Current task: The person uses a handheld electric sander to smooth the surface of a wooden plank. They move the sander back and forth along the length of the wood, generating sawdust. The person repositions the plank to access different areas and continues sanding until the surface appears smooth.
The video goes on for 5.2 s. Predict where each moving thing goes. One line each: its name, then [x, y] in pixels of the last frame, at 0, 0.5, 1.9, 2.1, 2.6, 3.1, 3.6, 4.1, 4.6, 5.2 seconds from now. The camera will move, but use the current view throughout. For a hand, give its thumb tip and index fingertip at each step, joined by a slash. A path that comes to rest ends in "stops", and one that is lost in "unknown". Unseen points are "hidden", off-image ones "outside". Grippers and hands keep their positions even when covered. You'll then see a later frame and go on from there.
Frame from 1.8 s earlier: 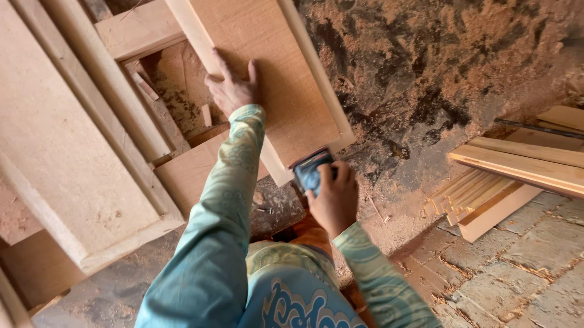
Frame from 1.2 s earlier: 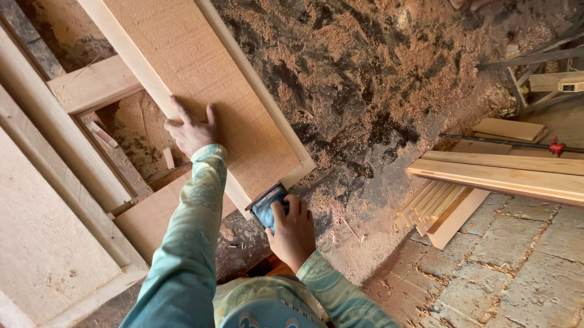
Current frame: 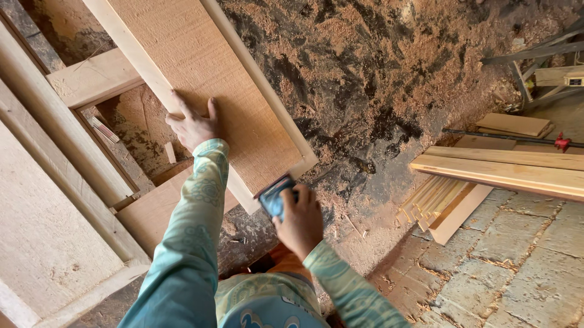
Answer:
blue handheld electric sander: [277, 198] [270, 202] [279, 198] [307, 178] [291, 191] [294, 188] [307, 179] [308, 176] [313, 174] [307, 178]
right hand: [278, 215]/[287, 195] [273, 219]/[282, 201] [282, 215]/[290, 193] [305, 192]/[318, 171] [292, 209]/[300, 187] [295, 204]/[304, 184] [312, 193]/[318, 170] [312, 193]/[317, 170] [315, 190]/[323, 167] [309, 194]/[316, 172]

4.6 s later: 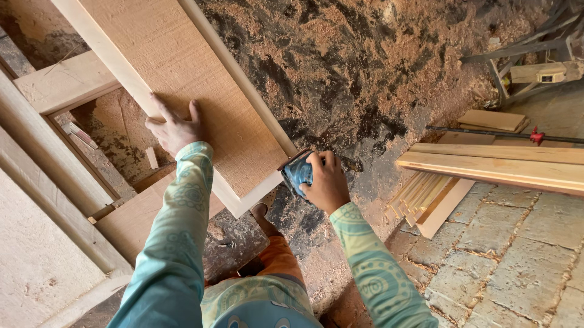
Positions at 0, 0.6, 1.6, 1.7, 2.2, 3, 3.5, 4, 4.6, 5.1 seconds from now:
blue handheld electric sander: [298, 174] [292, 178] [284, 183] [283, 184] [292, 182] [256, 211] [288, 187] [359, 173] [367, 171] [353, 183]
long wooden panel with orange-brown center: [178, 91] [178, 91] [178, 91] [178, 91] [178, 91] [178, 91] [178, 91] [178, 91] [229, 100] [225, 150]
left hand: [192, 105]/[147, 96] [192, 103]/[146, 94] [192, 104]/[147, 94] [192, 104]/[147, 95] [200, 101]/[156, 93] [203, 101]/[157, 94] [203, 102]/[156, 94] [191, 108]/[144, 99] [238, 218]/[211, 232] [228, 236]/[226, 238]
right hand: [300, 189]/[307, 167] [295, 194]/[300, 172] [287, 199]/[294, 178] [286, 200]/[292, 180] [295, 197]/[302, 175] [256, 229]/[262, 208] [293, 201]/[298, 177] [358, 178]/[374, 162] [370, 168]/[378, 158] [356, 182]/[361, 166]

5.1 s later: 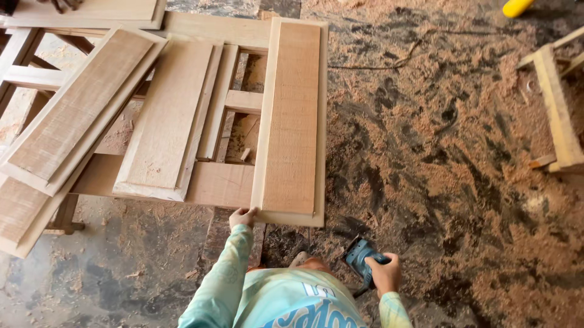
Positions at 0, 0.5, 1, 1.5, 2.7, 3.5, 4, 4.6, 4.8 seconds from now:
blue handheld electric sander: [364, 259] [361, 268] [388, 264] [388, 253] [307, 236] [304, 283] [335, 259] [352, 234] [332, 231]
long wooden panel with orange-brown center: [294, 118] [264, 136] [271, 159] [264, 168] [61, 150] [77, 94] stops
pale beveled wooden panel: [168, 114] [168, 114] [168, 114] [168, 114] [168, 114] [174, 100] [256, 123] [299, 119] [308, 120]
left hand: [255, 206]/[253, 208] [232, 231]/[242, 236] [248, 242]/[256, 242] [256, 247]/[252, 233] outside [155, 121]/[149, 131] [226, 151]/[225, 164] [269, 149]/[259, 154] [282, 155]/[270, 146]
right hand: [367, 258]/[383, 254] [366, 265]/[385, 265] [392, 263]/[410, 259] [393, 251]/[409, 243] [311, 231]/[329, 231] [307, 285]/[328, 288] [334, 264]/[356, 267] [352, 239]/[371, 230] [331, 235]/[347, 223]

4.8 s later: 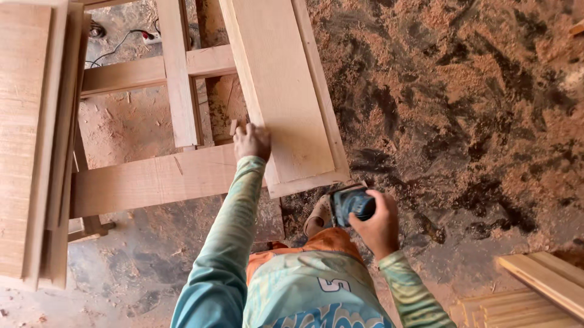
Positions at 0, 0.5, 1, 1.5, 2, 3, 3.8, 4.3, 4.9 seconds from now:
blue handheld electric sander: [352, 206] [291, 191] [295, 195] [313, 194] [297, 189] [274, 166] [360, 184] [342, 187] [283, 179]
pale beveled wooden panel: [283, 82] [261, 57] [252, 31] [250, 32] [259, 32] [209, 16] stops
left hand: [268, 131]/[252, 125] [322, 120]/[331, 95] [302, 129]/[312, 107] [267, 109]/[251, 81] [287, 115]/[264, 85] [307, 104]/[307, 73] [277, 117]/[280, 110] [342, 221]/[339, 233] [313, 105]/[313, 80]
right hand: [353, 211]/[368, 192] [291, 205]/[304, 183] [291, 209]/[313, 192] [310, 206]/[330, 190] [295, 202]/[313, 185] [273, 179]/[282, 160] [359, 189]/[383, 189] [335, 192]/[369, 196] [281, 192]/[298, 174]

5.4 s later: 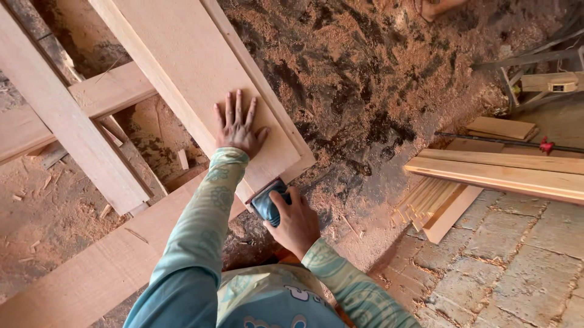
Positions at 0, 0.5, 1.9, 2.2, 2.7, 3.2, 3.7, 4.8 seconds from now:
blue handheld electric sander: [270, 203] [299, 180] [318, 167] [313, 171] [310, 175] [276, 202] [304, 177] [316, 166]
right hand: [268, 221]/[273, 193] [301, 194]/[309, 171] [319, 183]/[324, 158] [317, 186]/[323, 160] [312, 189]/[318, 164] [276, 220]/[279, 194] [308, 190]/[314, 165] [322, 180]/[326, 153]

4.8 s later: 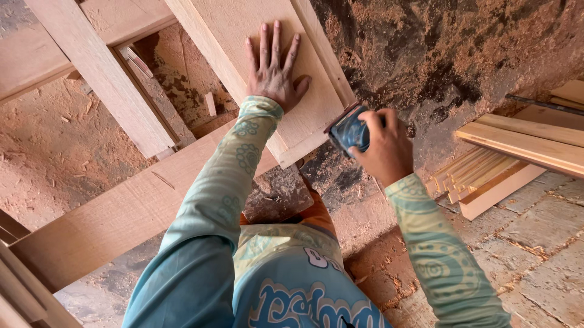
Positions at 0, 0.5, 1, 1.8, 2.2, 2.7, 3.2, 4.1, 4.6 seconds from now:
blue handheld electric sander: [349, 130] [341, 136] [298, 166] [353, 132] [315, 161] [357, 146] [313, 171] [306, 155] [301, 161]
right hand: [354, 148]/[364, 117] [347, 147]/[355, 117] [295, 186]/[304, 162] [352, 148]/[368, 123] [315, 182]/[328, 160] [350, 163]/[366, 138] [310, 190]/[323, 167] [306, 175]/[317, 151] [307, 175]/[317, 151]

